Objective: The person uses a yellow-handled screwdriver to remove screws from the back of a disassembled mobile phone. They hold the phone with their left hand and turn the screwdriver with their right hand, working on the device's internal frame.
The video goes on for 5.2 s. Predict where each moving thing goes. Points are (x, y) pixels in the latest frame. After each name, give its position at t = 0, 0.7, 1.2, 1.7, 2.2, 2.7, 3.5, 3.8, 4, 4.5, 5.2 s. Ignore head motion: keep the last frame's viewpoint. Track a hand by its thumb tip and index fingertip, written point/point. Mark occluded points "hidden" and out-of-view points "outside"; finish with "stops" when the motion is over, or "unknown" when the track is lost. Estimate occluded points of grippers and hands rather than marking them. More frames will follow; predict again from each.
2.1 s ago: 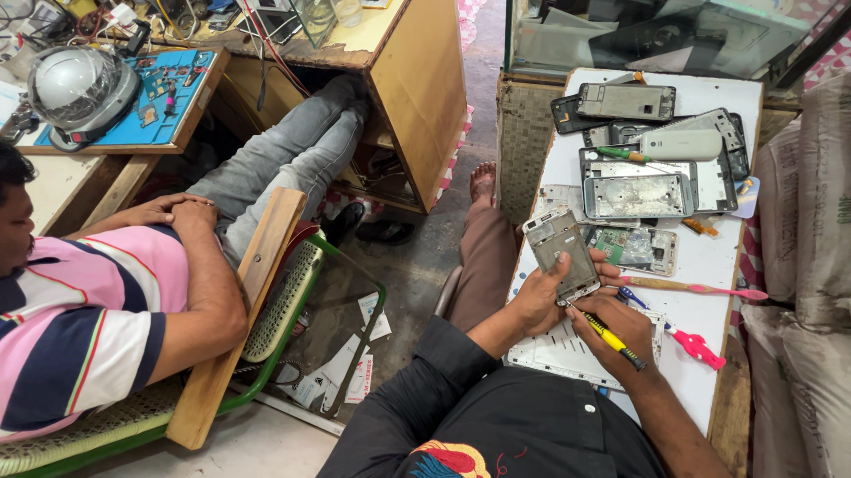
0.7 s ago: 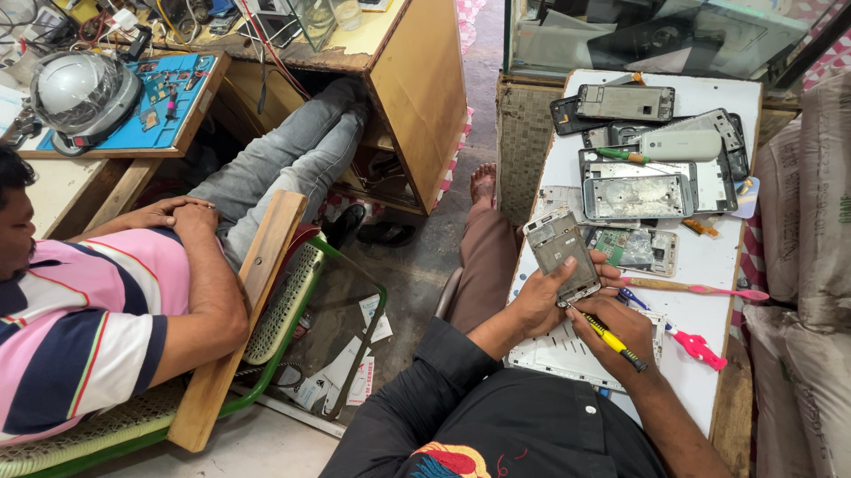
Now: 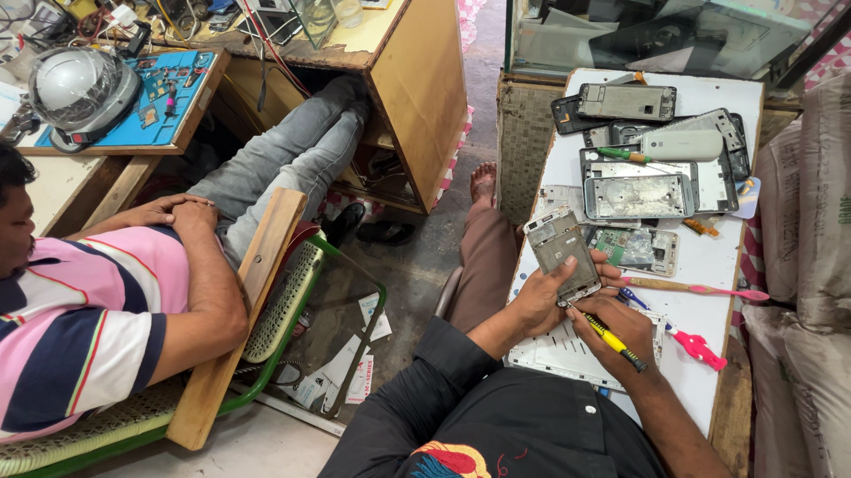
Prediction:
white-edged metal phone frame: (562, 256) (560, 260) (576, 255) (590, 254) (590, 257) (588, 252) (567, 259) (552, 260) (549, 258) stops
yellow-handled screwdriver: (612, 340) (612, 342) (625, 349) (654, 355) (653, 358) (647, 357) (628, 359) (607, 362) (607, 359) (596, 358) (595, 359)
left hand: (572, 255)/(604, 257) (563, 256)/(601, 259) (577, 250)/(620, 254) (594, 247)/(636, 251) (593, 252)/(635, 246) (593, 244)/(640, 246) (572, 259)/(620, 260) (554, 261)/(599, 263) (551, 262)/(593, 263) (546, 263)/(584, 264) (546, 264)/(582, 262)
right hand: (571, 314)/(576, 305) (573, 314)/(580, 310) (588, 314)/(595, 312) (620, 327)/(622, 325) (617, 327)/(619, 324) (611, 324)/(615, 323) (585, 315)/(596, 315) (571, 323)/(581, 318) (566, 320)/(578, 318) (557, 323)/(568, 317) (554, 322)/(566, 319)

